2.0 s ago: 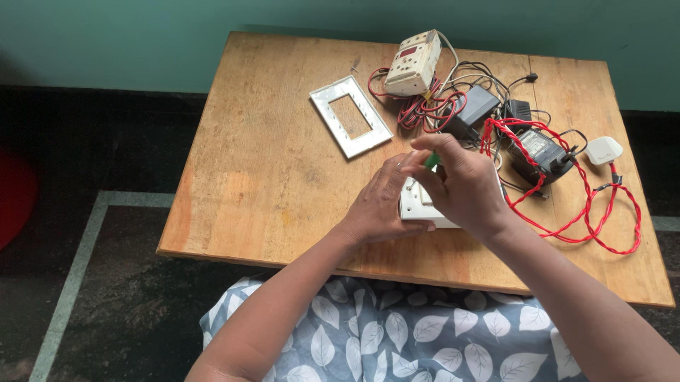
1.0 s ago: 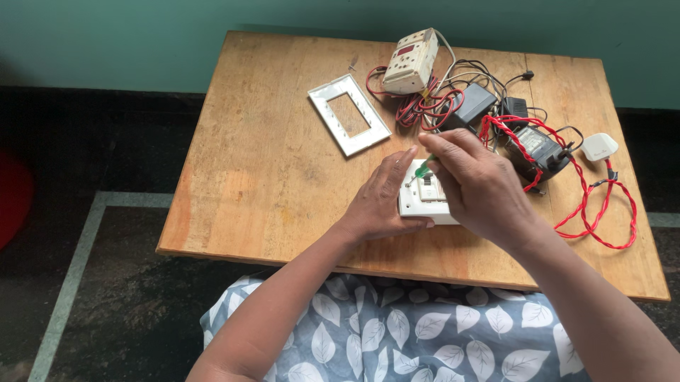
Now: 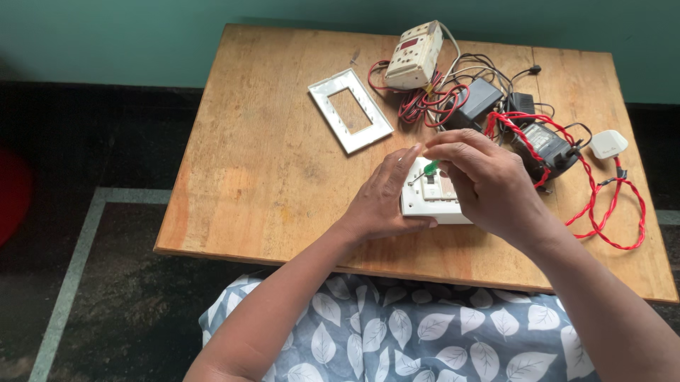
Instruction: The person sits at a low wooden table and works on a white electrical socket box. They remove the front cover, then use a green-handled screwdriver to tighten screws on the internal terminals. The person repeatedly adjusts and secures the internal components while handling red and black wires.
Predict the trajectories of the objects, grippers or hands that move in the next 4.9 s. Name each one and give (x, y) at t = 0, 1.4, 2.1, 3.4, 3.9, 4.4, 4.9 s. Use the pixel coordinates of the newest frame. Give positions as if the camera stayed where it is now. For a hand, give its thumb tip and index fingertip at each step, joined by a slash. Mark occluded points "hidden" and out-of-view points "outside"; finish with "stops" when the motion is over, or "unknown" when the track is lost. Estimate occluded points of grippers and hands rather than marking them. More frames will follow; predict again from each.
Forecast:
white electrical socket box: (436, 193) (430, 196) (438, 189) (443, 186) stops
green-handled screwdriver: (431, 168) (434, 167) (444, 161) (389, 142) (408, 146) (426, 170) (436, 157)
left hand: (434, 228)/(418, 144) (431, 229)/(406, 138) (423, 189)/(406, 127) (403, 150)/(400, 131) (420, 163)/(419, 142) (435, 185)/(433, 157) (423, 224)/(401, 135)
right hand: (444, 163)/(431, 154) (409, 174)/(433, 163) (451, 161)/(457, 148) (441, 160)/(437, 148) (451, 153)/(448, 119) (436, 159)/(432, 146) (451, 145)/(454, 137)

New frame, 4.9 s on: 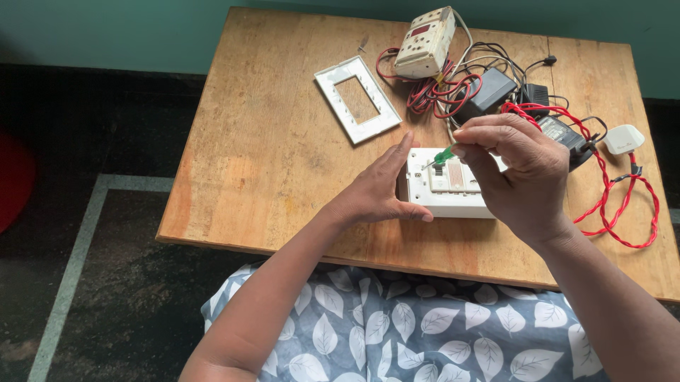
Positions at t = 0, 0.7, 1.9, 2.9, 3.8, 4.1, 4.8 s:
white electrical socket box: (453, 183) (453, 183) (442, 187) (448, 186) (447, 187) (444, 186) (442, 192)
green-handled screwdriver: (444, 156) (441, 162) (433, 161) (442, 162) (440, 163) (439, 160) (437, 170)
right hand: (459, 144)/(463, 136) (454, 145)/(459, 139) (435, 152)/(436, 130) (448, 149)/(447, 131) (445, 152)/(442, 135) (436, 142)/(455, 141) (444, 164)/(428, 155)

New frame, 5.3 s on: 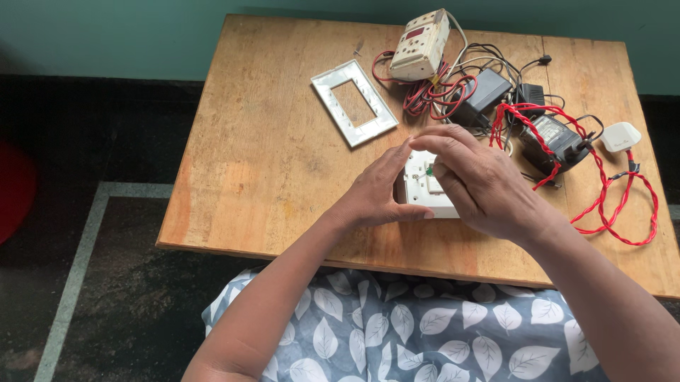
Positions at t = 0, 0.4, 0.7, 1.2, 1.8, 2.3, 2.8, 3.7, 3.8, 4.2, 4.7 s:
green-handled screwdriver: (431, 169) (447, 154) (441, 157) (440, 162) (445, 160) (444, 162) (456, 160) (456, 159) (456, 159) (457, 159) (443, 159)
right hand: (440, 167)/(422, 143) (422, 159)/(446, 151) (434, 143)/(448, 136) (442, 171)/(426, 145) (425, 169)/(450, 156) (430, 174)/(437, 158) (434, 169)/(462, 158) (435, 161)/(462, 156) (435, 162)/(461, 157) (434, 163)/(458, 156) (422, 153)/(434, 138)

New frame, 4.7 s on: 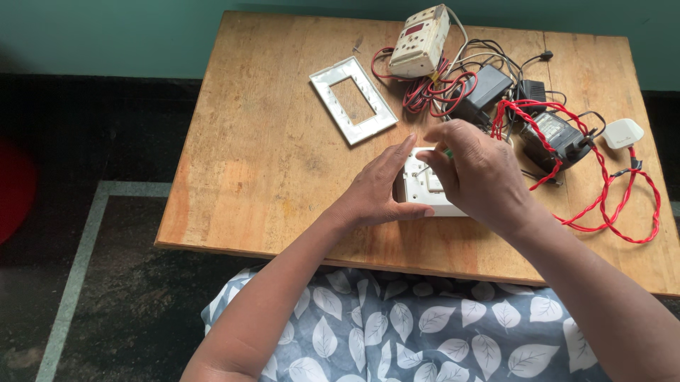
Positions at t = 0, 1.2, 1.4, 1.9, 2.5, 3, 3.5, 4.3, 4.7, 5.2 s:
right hand: (422, 152)/(433, 137) (432, 157)/(447, 154) (424, 160)/(435, 143) (434, 154)/(465, 161) (438, 181)/(442, 165) (436, 166)/(446, 151) (436, 165)/(464, 160) (438, 166)/(459, 157) (447, 176)/(457, 164) (452, 181)/(450, 159)

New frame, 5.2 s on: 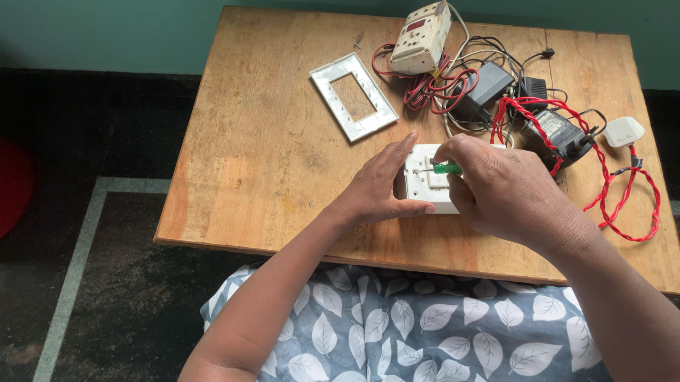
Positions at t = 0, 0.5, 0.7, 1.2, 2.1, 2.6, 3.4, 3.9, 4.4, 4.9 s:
white electrical socket box: (439, 181) (439, 182) (441, 187) (443, 188) (441, 189) (441, 187) (439, 186) (437, 186) (431, 187) (418, 166)
green-handled screwdriver: (444, 168) (445, 162) (443, 171) (456, 161) (445, 170) (440, 172) (442, 171) (442, 171) (440, 161) (513, 140)
left hand: (432, 214)/(411, 132) (429, 214)/(410, 134) (432, 215)/(413, 133) (430, 218)/(411, 138) (428, 219)/(408, 141) (428, 217)/(409, 137) (429, 216)/(411, 137) (429, 216)/(411, 137) (428, 219)/(408, 134) (407, 175)/(354, 97)
right hand: (453, 180)/(451, 158) (441, 168)/(455, 154) (446, 177)/(455, 166) (435, 166)/(464, 164) (447, 172)/(458, 167) (449, 178)/(449, 169) (447, 181)/(447, 165) (448, 181)/(448, 166) (421, 160)/(447, 162) (539, 136)/(523, 135)

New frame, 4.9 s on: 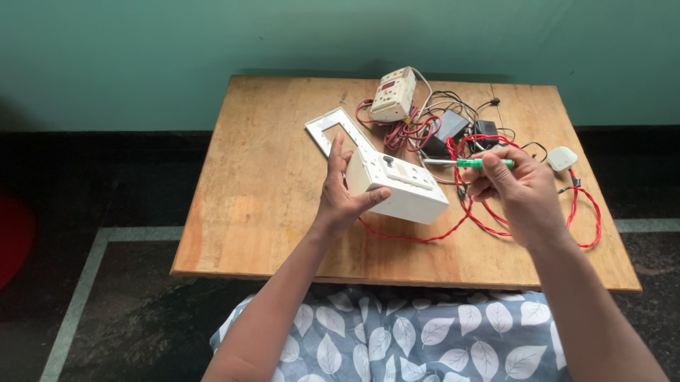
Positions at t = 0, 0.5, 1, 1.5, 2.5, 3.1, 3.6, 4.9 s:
white electrical socket box: (397, 188) (397, 192) (407, 212) (393, 207) (403, 202) (399, 201) stops
green-handled screwdriver: (471, 162) (434, 163) (423, 169) (406, 185) (461, 187) (478, 170) (480, 180) (473, 173)
left hand: (389, 195)/(340, 134) (407, 224)/(357, 145) (402, 252)/(386, 170) (391, 216)/(343, 157) (383, 203)/(360, 165) (368, 197)/(360, 165) stops
right hand: (489, 158)/(478, 158) (428, 217)/(433, 170) (416, 247)/(423, 175) (389, 241)/(402, 190) (444, 185)/(447, 169) (482, 175)/(479, 162) (486, 181)/(484, 176) (483, 176)/(481, 169)

